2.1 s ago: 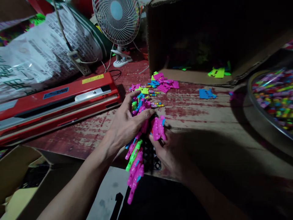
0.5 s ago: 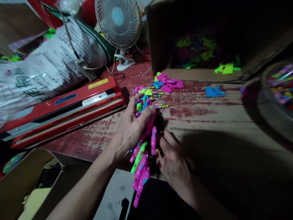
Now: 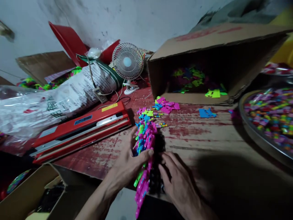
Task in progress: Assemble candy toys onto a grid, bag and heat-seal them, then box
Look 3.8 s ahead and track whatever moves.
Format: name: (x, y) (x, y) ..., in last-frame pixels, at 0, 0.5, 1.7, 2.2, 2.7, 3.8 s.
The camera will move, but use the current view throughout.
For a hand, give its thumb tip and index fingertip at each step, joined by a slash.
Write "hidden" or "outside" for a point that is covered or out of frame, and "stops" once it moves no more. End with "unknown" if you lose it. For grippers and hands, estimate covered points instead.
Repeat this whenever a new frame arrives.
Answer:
black plastic grid loaded with candy toys: (151, 160) (149, 164) (151, 162) (145, 163) hidden (149, 167)
pink toy gun with candy tube: (150, 153) (153, 159) (150, 155) (143, 152) hidden (152, 158)
left hand: (155, 148)/(140, 127) (153, 154)/(144, 131) (144, 154)/(147, 134) (136, 151)/(142, 136) unknown
right hand: (162, 165)/(156, 155) (165, 166)/(155, 159) (170, 171)/(164, 164) (168, 171)/(162, 163) (170, 171)/(164, 165) (173, 173)/(163, 165)

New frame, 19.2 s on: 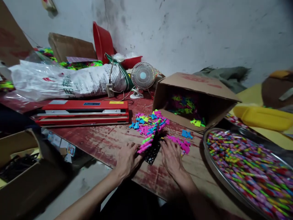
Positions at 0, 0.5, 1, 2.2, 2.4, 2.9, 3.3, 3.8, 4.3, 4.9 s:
black plastic grid loaded with candy toys: (152, 144) (151, 147) (151, 148) (149, 150) stops
second pink toy gun with candy tube: hidden (164, 128) (162, 129) (163, 131) (167, 131) (173, 131) (173, 131) hidden hidden hidden
blue toy gun with candy tube: hidden hidden hidden hidden (161, 128) (163, 130) (164, 129) (171, 130) (171, 130) hidden
left hand: (140, 153)/(140, 148) (139, 158)/(141, 154) (141, 155)/(144, 149) (141, 156)/(143, 152) (140, 155)/(144, 150) (140, 154)/(144, 151) (139, 154)/(145, 150) (139, 152)/(138, 155) stops
right hand: (166, 149)/(162, 142) (159, 138)/(161, 139) (159, 137)/(158, 138) (158, 137)/(158, 141) (160, 136)/(160, 140) (163, 139)/(162, 138) (161, 135)/(162, 141) (166, 134)/(168, 135) (162, 137)/(162, 140) (159, 139)/(158, 142)

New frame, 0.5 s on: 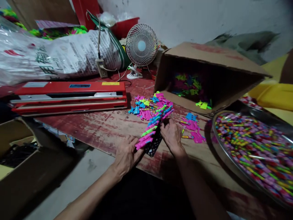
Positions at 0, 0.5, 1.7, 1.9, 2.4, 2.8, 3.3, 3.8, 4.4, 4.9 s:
second pink toy gun with candy tube: (168, 112) (165, 113) (166, 116) (170, 116) (177, 116) (177, 116) hidden hidden hidden hidden
blue toy gun with candy tube: hidden hidden hidden (165, 112) (167, 115) (167, 113) (176, 114) (176, 114) hidden hidden
green toy gun with candy tube: hidden hidden hidden hidden hidden hidden (163, 111) (165, 114) (165, 114) (183, 116)
left hand: (141, 146)/(142, 142) (143, 142)/(145, 136) (143, 144)/(145, 139) (142, 143)/(146, 137) (141, 142)/(146, 138) (141, 142)/(147, 137) (141, 140)/(139, 142) stops
right hand: (162, 124)/(164, 124) (161, 122)/(161, 123) (160, 123)/(160, 126) (163, 121)/(162, 125) (167, 124)/(165, 123) (164, 120)/(164, 126) (170, 119)/(172, 120) (166, 122)/(165, 125) (162, 125)/(161, 128) (169, 121)/(170, 122)

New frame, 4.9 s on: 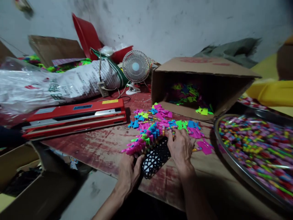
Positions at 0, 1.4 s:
right hand: (169, 131)/(170, 133) (154, 143)/(153, 146)

